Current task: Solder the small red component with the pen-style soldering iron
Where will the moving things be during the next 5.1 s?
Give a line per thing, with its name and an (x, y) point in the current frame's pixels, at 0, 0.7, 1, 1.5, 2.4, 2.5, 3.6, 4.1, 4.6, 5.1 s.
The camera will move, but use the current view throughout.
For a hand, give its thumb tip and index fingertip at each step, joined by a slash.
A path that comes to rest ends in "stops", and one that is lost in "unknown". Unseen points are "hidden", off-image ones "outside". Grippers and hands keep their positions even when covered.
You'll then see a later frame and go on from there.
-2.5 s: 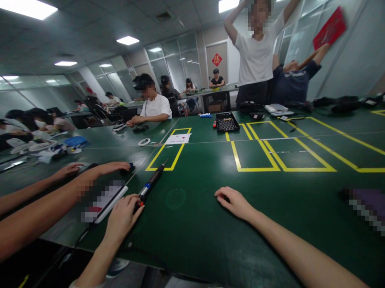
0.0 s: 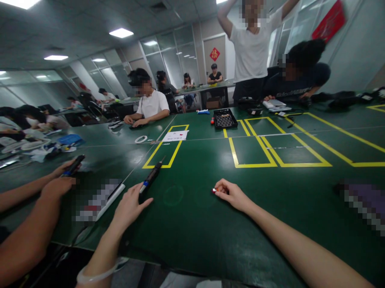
black and blue pen-style soldering iron: (146, 183) (150, 185) (177, 179) (208, 175) (212, 175) (211, 175) (149, 183) stops
left hand: (152, 197)/(145, 184) (147, 205)/(145, 192) (173, 200)/(171, 187) (208, 198)/(204, 185) (212, 195)/(208, 179) (212, 195)/(208, 178) (147, 200)/(142, 195) (194, 185)/(197, 183) (214, 184)/(216, 180) (216, 188)/(218, 185)
right hand: (215, 193)/(216, 191) (215, 194)/(214, 191) (215, 196)/(215, 193) (215, 195)/(215, 194) (215, 196)/(210, 195) (215, 197)/(209, 196) (217, 197)/(213, 198) (216, 195)/(217, 198) (217, 190)/(216, 188) (219, 186)/(218, 187)

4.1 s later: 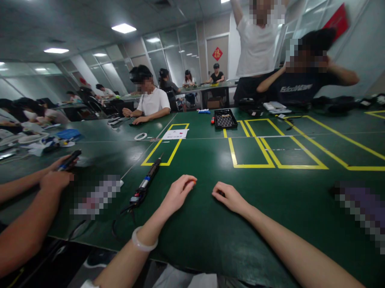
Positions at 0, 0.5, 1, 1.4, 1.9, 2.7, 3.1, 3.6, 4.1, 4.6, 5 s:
black and blue pen-style soldering iron: (146, 182) (146, 182) (146, 182) (146, 182) (148, 179) (198, 173) (213, 172) (213, 172) (214, 171) (197, 172) (155, 177)
left hand: (193, 183)/(196, 181) (212, 183)/(214, 179) (214, 186)/(216, 184) (203, 191)/(204, 176) (145, 200)/(141, 186) (198, 196)/(195, 181) (212, 194)/(210, 178) (212, 194)/(209, 176) (213, 190)/(208, 175) (193, 190)/(190, 175) (150, 194)/(146, 182)
right hand: (214, 194)/(215, 197) (215, 189)/(214, 187) (217, 185)/(216, 186) (216, 189)/(215, 187) (215, 191)/(214, 189) (215, 191)/(214, 188) (216, 190)/(217, 191) (215, 191)/(214, 192) (216, 189)/(212, 190) (218, 191)/(214, 192) (217, 192)/(214, 193)

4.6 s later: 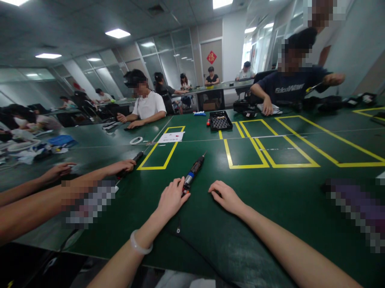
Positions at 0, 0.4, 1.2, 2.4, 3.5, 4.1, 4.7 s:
black and blue pen-style soldering iron: (192, 174) (150, 182) (139, 186) (139, 186) (143, 185) (187, 177) (205, 177)
small red component: hidden hidden hidden (208, 188) (207, 192) (206, 193) (204, 194)
left hand: (189, 193)/(185, 178) (146, 199)/(141, 187) (163, 190)/(163, 188) (209, 191)/(210, 189) (140, 205)/(139, 191) (187, 199)/(185, 184) (204, 201)/(203, 185)
right hand: (214, 193)/(210, 194) (213, 194)/(210, 195) (210, 193)/(213, 198) (210, 191)/(210, 188) (209, 195)/(208, 193) (209, 195)/(208, 192) (207, 197)/(207, 197)

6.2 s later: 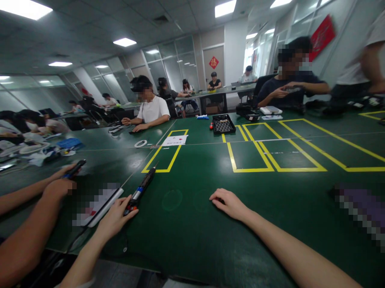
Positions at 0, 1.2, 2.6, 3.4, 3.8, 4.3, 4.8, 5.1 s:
black and blue pen-style soldering iron: (140, 190) (138, 192) (138, 192) (157, 184) (195, 178) (217, 180) (217, 180) (214, 180)
left hand: (136, 208)/(133, 196) (216, 194)/(213, 190) (160, 196)/(157, 184) (157, 203)/(152, 192) (194, 199)/(192, 185) (211, 204)/(212, 187) (214, 200)/(214, 184) (210, 201)/(209, 184)
right hand: (214, 202)/(211, 203) (213, 199)/(212, 194) (214, 198)/(214, 196) (214, 199)/(214, 197) (214, 199)/(214, 197) (214, 200)/(216, 198) (215, 198)/(215, 201) (216, 197)/(214, 195)

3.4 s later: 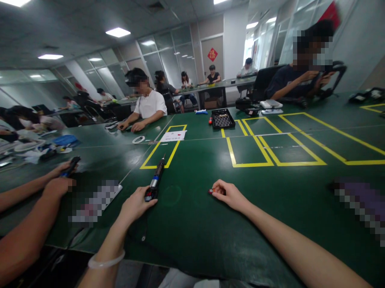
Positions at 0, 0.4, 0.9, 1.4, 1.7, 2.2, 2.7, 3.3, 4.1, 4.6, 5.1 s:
black and blue pen-style soldering iron: (155, 180) (194, 174) (216, 175) (217, 175) (214, 175) (162, 185) (145, 185) stops
left hand: (156, 198)/(151, 188) (193, 194)/(191, 180) (211, 199)/(212, 182) (214, 195)/(213, 179) (209, 196)/(208, 179) (158, 202)/(157, 188) (142, 203)/(139, 196) (193, 181)/(196, 179) (214, 188)/(214, 186) (214, 188)/(215, 187) (158, 194)/(154, 180)
right hand: (213, 194)/(213, 192) (213, 194)/(214, 192) (214, 195)/(215, 193) (215, 193)/(214, 196) (216, 192)/(213, 190) (216, 193)/(213, 191) (216, 193)/(213, 192) (215, 192)/(216, 193) (214, 190)/(215, 189) (215, 188)/(216, 184) (213, 190)/(215, 189)

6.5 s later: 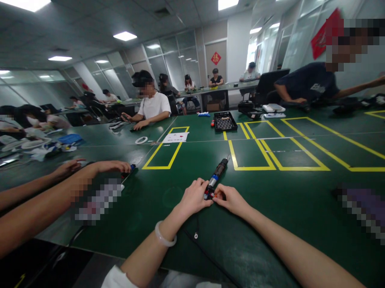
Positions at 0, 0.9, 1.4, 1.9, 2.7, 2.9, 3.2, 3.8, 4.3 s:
black and blue pen-style soldering iron: (215, 179) (202, 182) (151, 183) (147, 183) stops
left hand: (212, 202)/(211, 186) (198, 202)/(197, 184) (148, 200)/(146, 187) (144, 194)/(140, 195) (215, 188)/(216, 186) (216, 193)/(217, 187) (215, 193)/(217, 190) (215, 193)/(215, 191) (178, 186)/(176, 173)
right hand: (214, 199)/(217, 198) (217, 194)/(216, 197) (216, 195)/(216, 198) (216, 195)/(216, 198) (215, 195)/(216, 192) (216, 193)/(217, 191) (217, 190)/(220, 197) (217, 190)/(217, 189) (216, 192)/(218, 190)

